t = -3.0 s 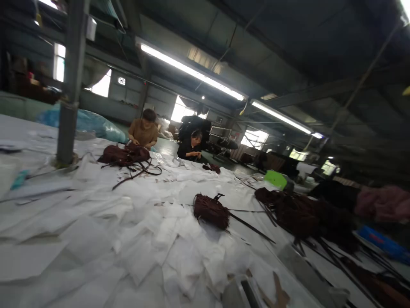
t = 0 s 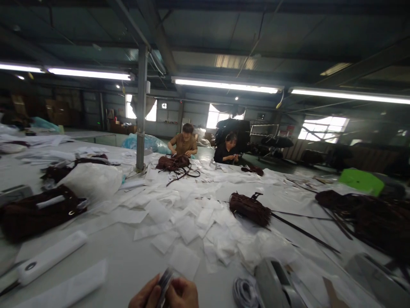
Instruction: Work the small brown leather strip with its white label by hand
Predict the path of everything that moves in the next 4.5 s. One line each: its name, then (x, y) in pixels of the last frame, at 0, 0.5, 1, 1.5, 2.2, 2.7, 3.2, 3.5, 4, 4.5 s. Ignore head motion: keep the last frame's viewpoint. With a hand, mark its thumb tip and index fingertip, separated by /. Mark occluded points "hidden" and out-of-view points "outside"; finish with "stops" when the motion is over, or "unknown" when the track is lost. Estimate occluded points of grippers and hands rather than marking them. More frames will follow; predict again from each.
brown leather strip with white label: (165, 281) (171, 279) (178, 282) (177, 282) (179, 283) (176, 278) (176, 275) (180, 282) stops
right hand: (165, 280)/(164, 293) (171, 275)/(167, 284) unknown

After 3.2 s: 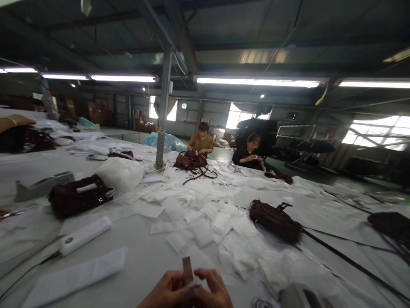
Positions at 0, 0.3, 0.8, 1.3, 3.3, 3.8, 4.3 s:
brown leather strip with white label: (189, 282) (193, 292) (193, 292) (194, 293) (184, 288) (185, 289) (187, 296)
left hand: (194, 287)/(198, 288) (201, 303)/(206, 302) (201, 303)/(204, 306) (199, 304)/outside (182, 288)/(180, 299) (186, 295)/(181, 294) (185, 298)/(182, 301)
right hand: (191, 294)/(188, 295) (192, 298)/(186, 301) (192, 307)/(191, 305) (199, 298)/(188, 293) unknown

